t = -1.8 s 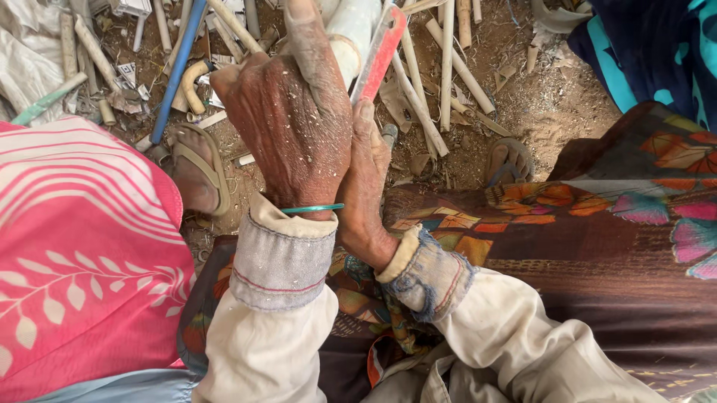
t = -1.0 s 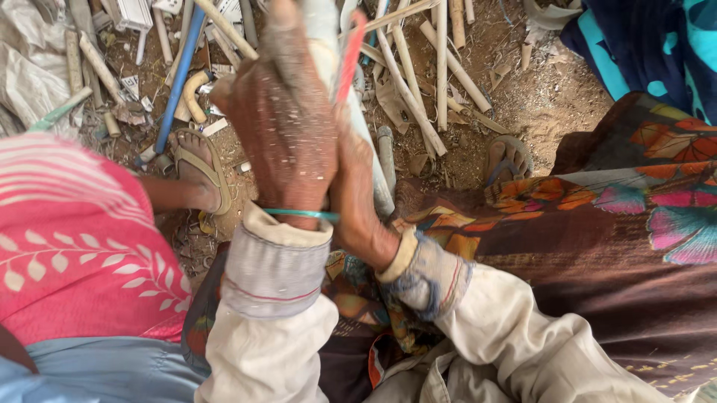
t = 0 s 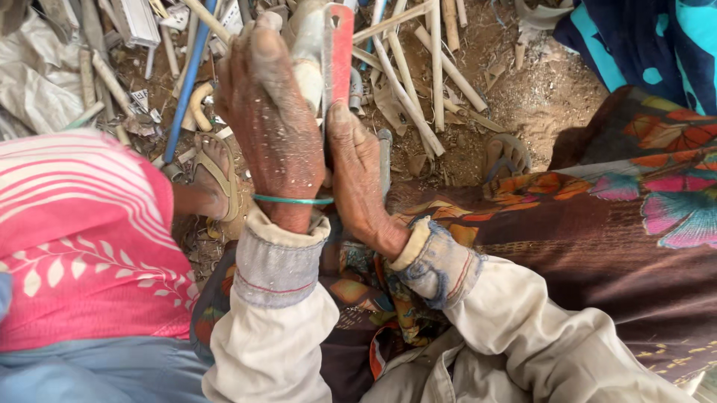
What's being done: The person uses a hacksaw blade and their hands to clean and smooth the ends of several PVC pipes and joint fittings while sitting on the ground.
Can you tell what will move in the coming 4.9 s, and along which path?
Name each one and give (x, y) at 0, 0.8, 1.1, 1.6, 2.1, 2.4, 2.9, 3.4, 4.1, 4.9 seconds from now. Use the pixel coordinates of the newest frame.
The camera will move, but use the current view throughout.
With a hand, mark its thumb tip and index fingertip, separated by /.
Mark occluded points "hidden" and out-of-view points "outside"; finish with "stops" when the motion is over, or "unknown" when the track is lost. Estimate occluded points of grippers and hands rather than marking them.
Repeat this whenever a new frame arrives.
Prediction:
red hacksaw blade with wooden handle: (337, 95) (330, 87) (341, 84) (337, 99) (333, 101) (338, 104) (421, 128) (434, 93) (351, 154) (333, 175)
grey PVC pipe assembly with tee and elbows: (311, 62) (303, 71) (314, 77) (309, 89) (301, 89) (311, 105) (384, 147) (394, 95) (410, 138) (417, 147)
left hand: (266, 47)/(274, 26) (247, 51)/(289, 17) (257, 64)/(295, 22) (268, 78)/(301, 42) (281, 99)/(297, 51) (327, 91)/(314, 38) (388, 148)/(389, 105) (367, 88)/(323, 52) (225, 109)/(282, 115) (211, 129)/(267, 137)
right hand: (343, 115)/(321, 144) (333, 112)/(322, 153) (344, 116)/(314, 124) (348, 116)/(330, 155) (345, 105)/(333, 147) (355, 113)/(341, 157) (433, 135)/(385, 169) (443, 94)/(418, 147) (365, 150)/(358, 198) (343, 159)/(345, 217)

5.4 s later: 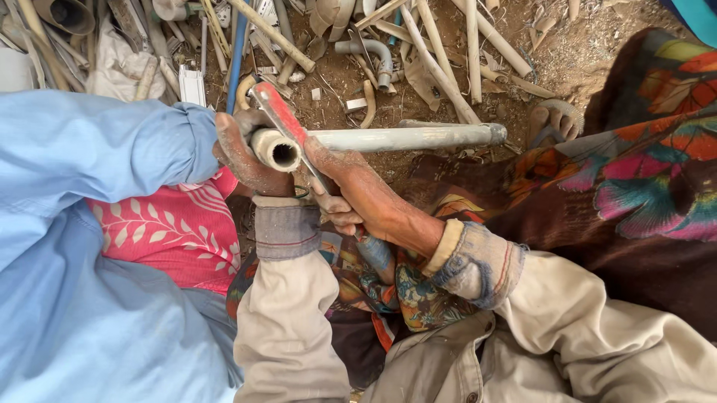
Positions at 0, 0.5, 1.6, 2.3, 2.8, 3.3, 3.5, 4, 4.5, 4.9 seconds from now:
red hacksaw blade with wooden handle: (307, 151) (300, 159) (335, 160) (318, 166) (318, 168) (350, 137) (334, 150) (373, 129) (396, 119) (376, 109)
grey PVC pipe assembly with tee and elbows: (398, 139) (379, 142) (310, 122) (318, 115) (330, 124) (328, 127) (341, 125) (338, 111) (333, 97) (320, 97)
left hand: (225, 122)/(279, 130) (221, 131)/(275, 134) (254, 105)/(293, 104) (282, 98)/(288, 94) (283, 97)/(289, 97) (261, 101)/(287, 113) (255, 98)/(272, 102) (253, 101)/(267, 102) (239, 99)/(266, 106) (212, 107)/(256, 117)
right hand: (313, 144)/(323, 193) (307, 152)/(314, 195) (340, 160)/(345, 181) (318, 160)/(330, 183) (327, 168)/(331, 194) (346, 131)/(347, 156) (340, 154)/(345, 179) (372, 120)/(373, 144) (380, 107)/(377, 125) (365, 101)/(362, 117)

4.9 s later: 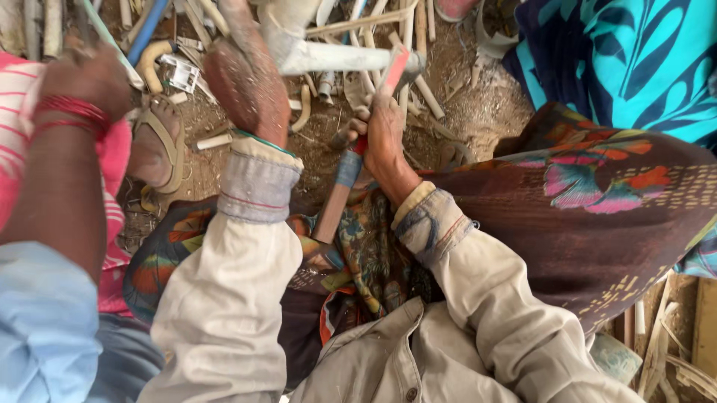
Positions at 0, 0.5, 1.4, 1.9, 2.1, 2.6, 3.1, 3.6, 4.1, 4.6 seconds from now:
red hacksaw blade with wooden handle: (383, 95) (351, 141) (405, 160) (413, 152) (392, 156) (466, 177) (391, 160) (351, 139) (348, 127) (364, 145)
grey PVC pipe assembly with tee and elbows: (350, 58) (334, 62) (356, 82) (354, 104) (358, 104) (371, 102) (361, 125) (385, 115) (369, 85) (383, 114)
left hand: (236, 14)/(259, 55) (210, 18)/(245, 63) (245, 26)/(248, 24) (246, 30)/(271, 64) (254, 29)/(276, 65) (272, 31)/(277, 35) (263, 41)/(291, 69) (275, 39)/(304, 65) (294, 40)/(289, 38) (305, 50)/(310, 77)
right hand: (377, 83)/(366, 99) (340, 157)/(327, 165) (408, 144)/(391, 149) (420, 144)/(383, 151) (377, 137)/(339, 152) (454, 156)/(445, 175) (385, 145)/(377, 163) (344, 144)/(341, 157) (341, 133)/(324, 142) (360, 157)/(354, 142)

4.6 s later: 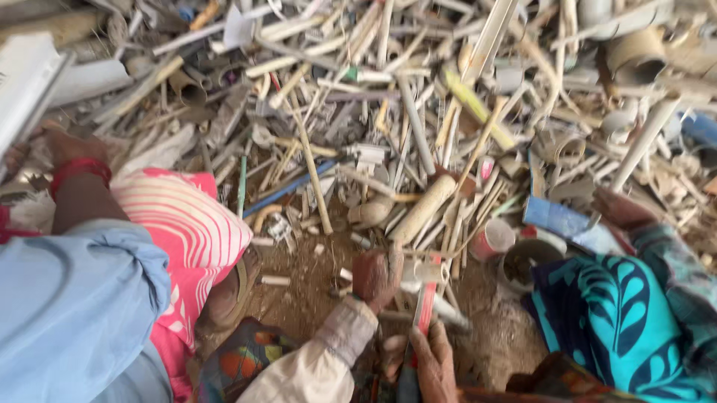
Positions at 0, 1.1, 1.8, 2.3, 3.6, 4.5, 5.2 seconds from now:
red hacksaw blade with wooden handle: (421, 319) (418, 306) (434, 318) (411, 301) (423, 303) (445, 287) (427, 314)
grey PVC pipe assembly with tee and elbows: (439, 302) (437, 286) (427, 277) (433, 276) (403, 247) (424, 279) (438, 279)
left hand: (403, 248)/(395, 263) (388, 239)/(388, 250) (383, 229)/(386, 242) (386, 233)/(383, 246) (358, 216)/(361, 241) (400, 252)/(396, 269) (393, 237)/(397, 251)
right hand: (417, 327)/(413, 315) (416, 316)/(401, 322) (425, 311)/(416, 317) (413, 300)/(404, 312) (417, 297)/(412, 307) (439, 305)/(449, 309) (423, 313)/(415, 324)

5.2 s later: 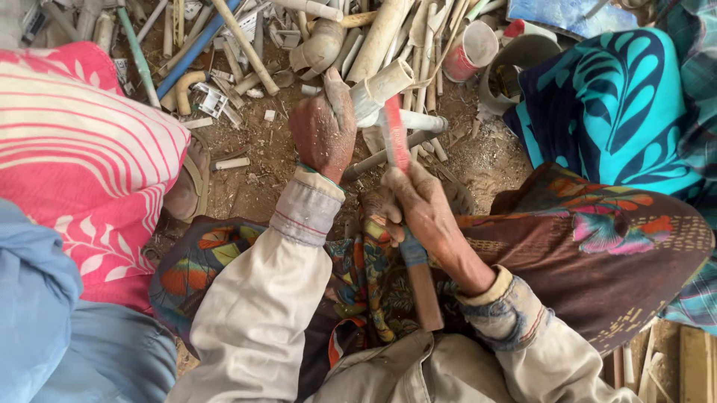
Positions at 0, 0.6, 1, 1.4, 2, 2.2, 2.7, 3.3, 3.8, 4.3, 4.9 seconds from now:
red hacksaw blade with wooden handle: (401, 168) (397, 179) (453, 155) (454, 182) outside outside (673, 80) (624, 30) (585, 3) (537, 19) outside
grey PVC pipe assembly with tee and elbows: (409, 119) (403, 128) (395, 122) (424, 168) (443, 76) (425, 58) (407, 23) (401, 35) (388, 42) (363, 96) (376, 72)
left hand: (337, 74)/(350, 93) (335, 79)/(349, 112) (342, 81)/(349, 103) (441, 165)/(421, 128) (378, 44)/(345, 32) (316, 25)/(307, 20) (236, 6)/(246, 19) (248, 8)/(259, 35) (216, 87)/(244, 87) (221, 149)/(219, 157) (235, 186)/(254, 169)
right hand: (396, 168)/(389, 183) (393, 174)/(385, 188) (437, 164)/(432, 165) (439, 176)/(434, 177) (711, 243)/(697, 237) outside (650, 63)/(621, 73) (607, 27)/(570, 51) (564, 24)/(546, 35) (524, 35)/(515, 76) outside/(504, 10)

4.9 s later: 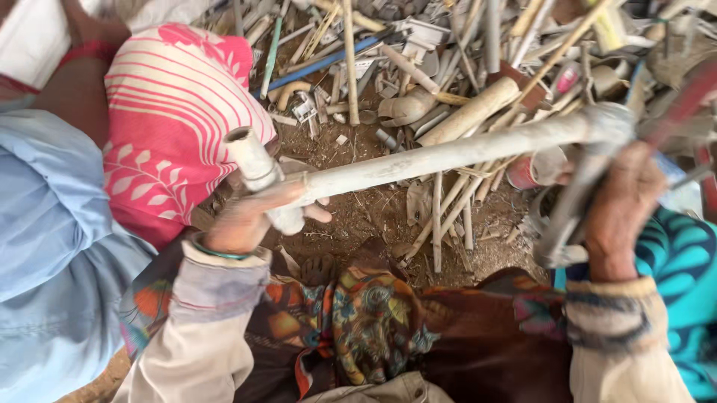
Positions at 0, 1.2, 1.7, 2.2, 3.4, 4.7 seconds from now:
red hacksaw blade with wooden handle: (661, 132) (457, 198) (438, 181) (381, 257) (428, 169) (511, 187)
grey PVC pipe assembly with tee and elbows: (454, 153) (384, 163) (397, 171) (394, 174) (408, 184) (482, 186)
left hand: (292, 183)/(313, 176) (379, 254)/(382, 256) (392, 258)/(393, 264) (388, 258)/(391, 260) (386, 280)/(387, 279) (394, 256)/(391, 233)
right hand: (637, 149)/(592, 159) (457, 206)/(454, 207) (442, 199)/(439, 197) (405, 236)/(424, 227) (439, 189)/(433, 195) (514, 146)/(503, 150)

